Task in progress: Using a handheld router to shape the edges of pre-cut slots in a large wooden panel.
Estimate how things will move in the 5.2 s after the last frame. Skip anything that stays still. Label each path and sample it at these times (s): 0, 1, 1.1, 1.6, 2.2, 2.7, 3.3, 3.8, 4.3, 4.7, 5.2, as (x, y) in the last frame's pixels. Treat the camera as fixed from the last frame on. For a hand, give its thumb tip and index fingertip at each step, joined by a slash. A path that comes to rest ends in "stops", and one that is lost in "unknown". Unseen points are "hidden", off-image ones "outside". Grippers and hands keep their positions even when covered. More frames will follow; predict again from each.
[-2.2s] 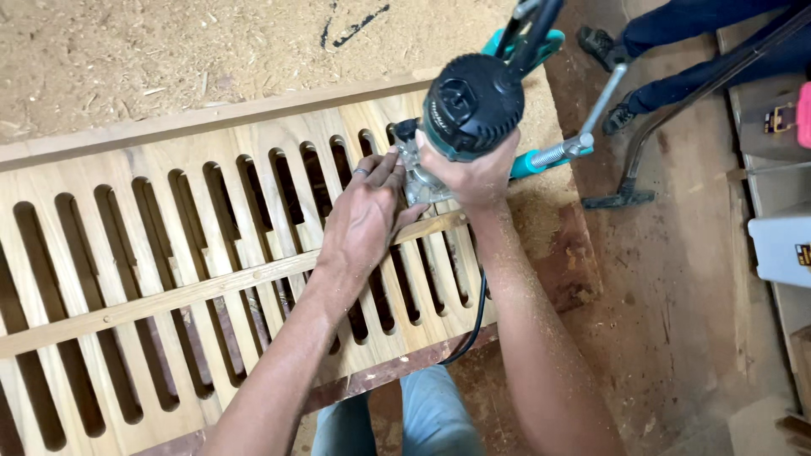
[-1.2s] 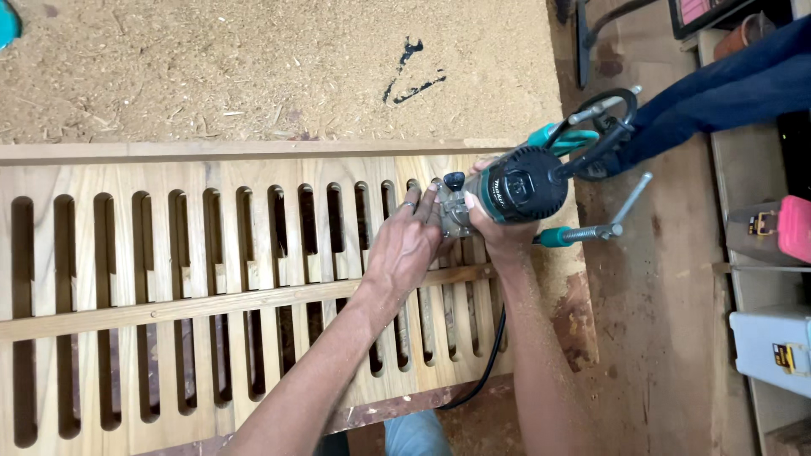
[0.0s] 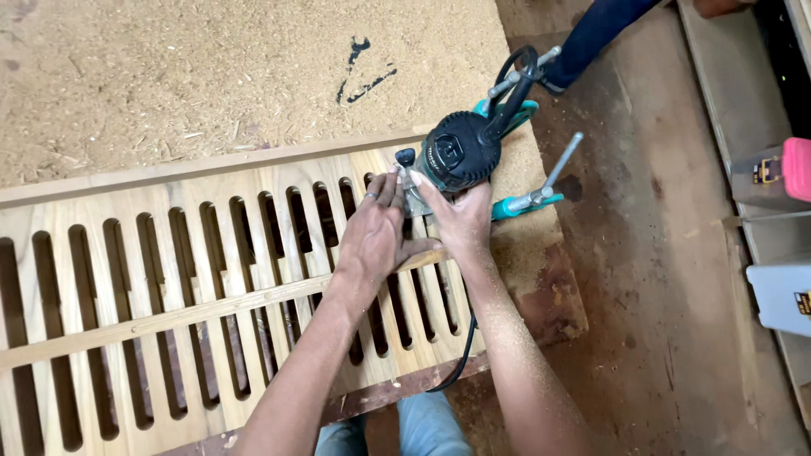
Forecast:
black and teal corded trim router: (450, 161) (458, 177) (455, 174) (451, 169) (450, 180) (444, 186) (441, 185) (428, 149) (426, 135) (428, 133) (430, 129)
left hand: (444, 245)/(405, 182) (434, 258)/(403, 200) (432, 243)/(401, 190) (447, 217)/(429, 174) (455, 224)/(440, 177) (449, 230)/(432, 185) (440, 224)/(424, 166) (432, 196)/(416, 146) (438, 181)/(424, 140) (431, 180)/(417, 154) (433, 174)/(408, 155)
right hand: (413, 180)/(439, 155) (420, 194)/(459, 169) (418, 192)/(459, 169) (429, 232)/(472, 189) (479, 336)/(487, 314) (468, 278)/(484, 242) (466, 273)/(469, 242) (500, 302)/(499, 282) (494, 314)/(490, 297) (416, 242)/(441, 197) (404, 207)/(447, 160)

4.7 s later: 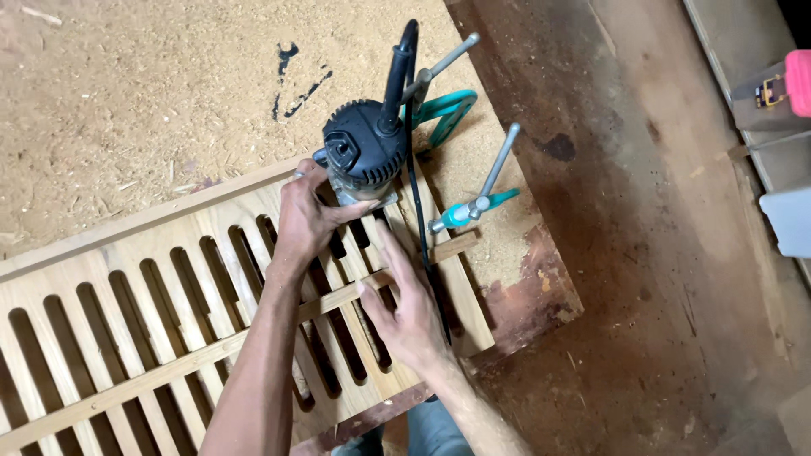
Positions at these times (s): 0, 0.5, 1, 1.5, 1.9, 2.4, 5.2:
black and teal corded trim router: (362, 153) (362, 150) (369, 152) (382, 179) (391, 194) (383, 225) (378, 240)
left hand: (375, 205)/(356, 178) (375, 199)/(345, 182) (375, 202)/(354, 171) (386, 228)/(362, 198) (389, 242)/(348, 213) (397, 253)/(370, 218) outside
right hand: (361, 286)/(384, 226) (347, 243)/(387, 181) (368, 320)/(391, 262) (417, 368)/(421, 323) (395, 282)/(398, 247) (361, 258)/(361, 229) (419, 265)/(363, 188)

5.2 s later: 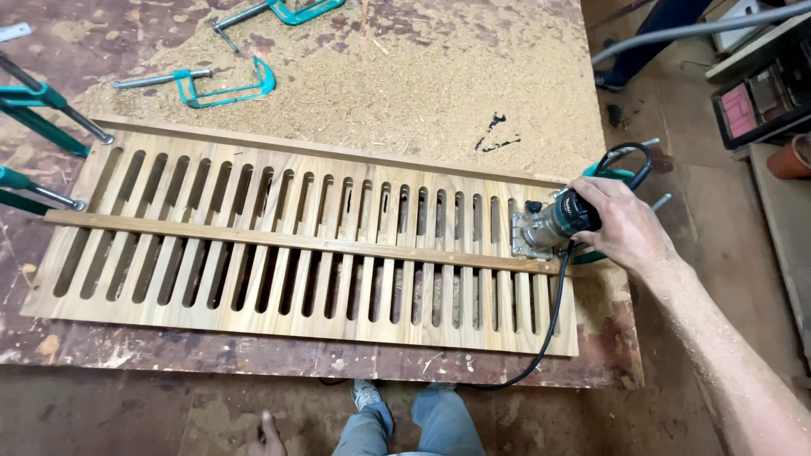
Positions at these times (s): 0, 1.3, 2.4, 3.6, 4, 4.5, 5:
left hand: (255, 407)/(259, 414) (334, 225)/(308, 202) (298, 209)/(270, 181) (286, 241)/(270, 226) (207, 362)/(210, 376) stops

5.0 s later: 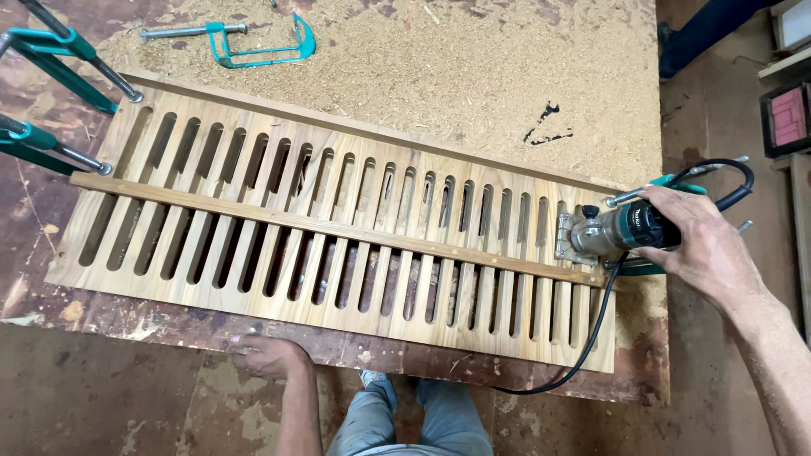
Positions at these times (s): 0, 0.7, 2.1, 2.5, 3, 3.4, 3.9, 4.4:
black and teal corded trim router: (623, 229) (620, 225) (591, 229) (584, 226) (586, 228) (616, 229) (619, 235) (614, 229)
left hand: (232, 344)/(236, 354) (235, 343)/(246, 343) (238, 344)/(229, 358) (244, 349)/(235, 361) (261, 363)/(250, 372) (240, 351)/(229, 368) (242, 347)/(237, 365) (248, 348)/(241, 364)
right hand: (639, 256)/(641, 192) (637, 252)/(638, 189) (604, 250)/(606, 197) (591, 238)/(606, 187) (592, 256)/(603, 192) (625, 240)/(628, 235) (631, 235)/(632, 236) (625, 254)/(633, 230)

